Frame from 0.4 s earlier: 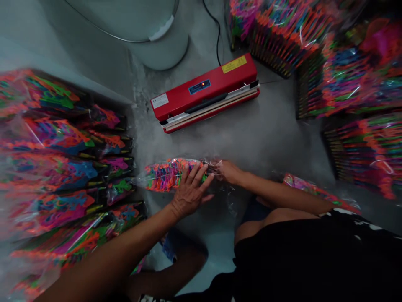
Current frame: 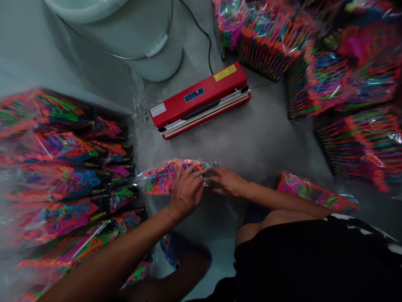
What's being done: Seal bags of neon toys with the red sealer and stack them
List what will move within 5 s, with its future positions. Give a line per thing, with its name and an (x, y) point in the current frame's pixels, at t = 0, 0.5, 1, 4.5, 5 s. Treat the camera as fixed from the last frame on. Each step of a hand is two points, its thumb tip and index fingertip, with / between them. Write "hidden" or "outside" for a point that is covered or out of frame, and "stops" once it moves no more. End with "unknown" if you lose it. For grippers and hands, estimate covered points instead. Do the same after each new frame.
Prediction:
clear bag of neon toys: (173, 177) (163, 171) (153, 182) (213, 148) (214, 147)
left hand: (201, 185)/(206, 181) (129, 190)/(126, 186) (123, 196)/(123, 199) unknown
right hand: (215, 190)/(210, 185) (195, 171)/(197, 172) (174, 169)/(189, 170) (221, 109)/(226, 113) (219, 108)/(222, 108)

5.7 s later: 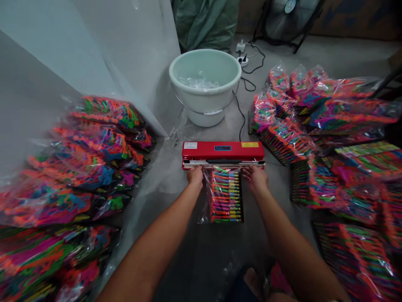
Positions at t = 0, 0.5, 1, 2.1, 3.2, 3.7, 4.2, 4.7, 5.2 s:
left hand: (202, 166)/(203, 168) (212, 194)/(199, 190) (225, 215)/(229, 218) (221, 211)/(230, 216) (221, 214)/(229, 222) (222, 217)/(228, 223) (230, 225)/(232, 250) (206, 186)/(199, 198) (193, 158)/(194, 161)
right hand: (250, 164)/(249, 165) (224, 155)/(229, 158) (221, 153)/(227, 156) (219, 162)/(224, 164) (219, 162)/(224, 165) (218, 161)/(224, 165) (219, 161)/(224, 165) (218, 162)/(223, 164) (239, 156)/(242, 162)

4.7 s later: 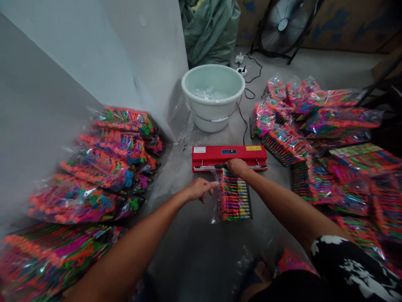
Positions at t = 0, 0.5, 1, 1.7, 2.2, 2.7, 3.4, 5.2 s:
clear bag of neon toys: (234, 196) (234, 196) (232, 200) (229, 237) (230, 241) (228, 237) (229, 236) (252, 247)
red heat sealer: (229, 158) (230, 155) (237, 157) stops
clear plastic offcut strip: hidden hidden hidden (233, 178) (226, 191) (230, 183) (235, 179) (246, 186)
left hand: (220, 184)/(212, 196) (204, 160)/(204, 163) (223, 190)/(220, 194) (232, 178)/(226, 182) (226, 186)/(219, 190) (229, 180)/(225, 182) (238, 182)/(235, 185) (242, 173)/(240, 177)
right hand: (226, 163)/(229, 165) (245, 157)/(247, 163) (243, 205)/(241, 211) (243, 257)/(241, 263) (244, 251)/(240, 255) (249, 224)/(245, 233) (256, 220)/(253, 224) (247, 211)/(242, 218)

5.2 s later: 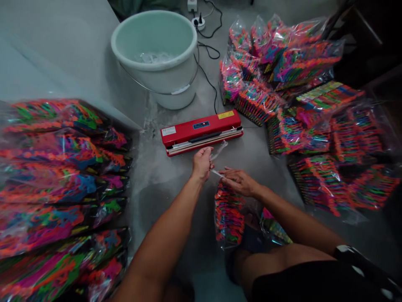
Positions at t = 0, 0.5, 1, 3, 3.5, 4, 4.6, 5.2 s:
clear bag of neon toys: (229, 215) (229, 215) (229, 215) (234, 203) (367, 126) (371, 121) stops
clear bag of neon toys: (275, 226) (275, 226) (275, 226) (275, 226) (275, 226) (275, 226) (286, 221) (263, 186)
clear plastic offcut strip: (217, 157) (232, 156) (237, 137) (253, 151) stops
left hand: (212, 146)/(212, 150) (222, 148)/(222, 148) (233, 151)/(233, 145) unknown
right hand: (222, 181)/(220, 188) (231, 176)/(228, 178) (234, 154)/(230, 160) (245, 191)/(243, 197) outside/(384, 146) (362, 150)/(351, 153) (284, 190)/(282, 190) (307, 184)/(299, 191)

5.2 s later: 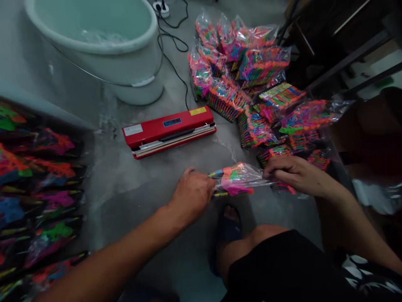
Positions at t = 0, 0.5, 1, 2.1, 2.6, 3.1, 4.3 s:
clear bag of neon toys: (237, 180) (197, 179) (190, 177) (187, 167) stops
left hand: (216, 190)/(213, 194) (179, 166)/(180, 170) (166, 153)/(162, 155) (154, 151)/(151, 151) (161, 150)/(160, 152) (158, 149)/(158, 150) (154, 135)/(145, 139)
right hand: (270, 173)/(265, 180) (218, 142)/(219, 148) (195, 132)/(192, 143) (196, 135)/(199, 135) (192, 139)/(196, 138) (184, 134)/(187, 136) (179, 140)/(181, 141)

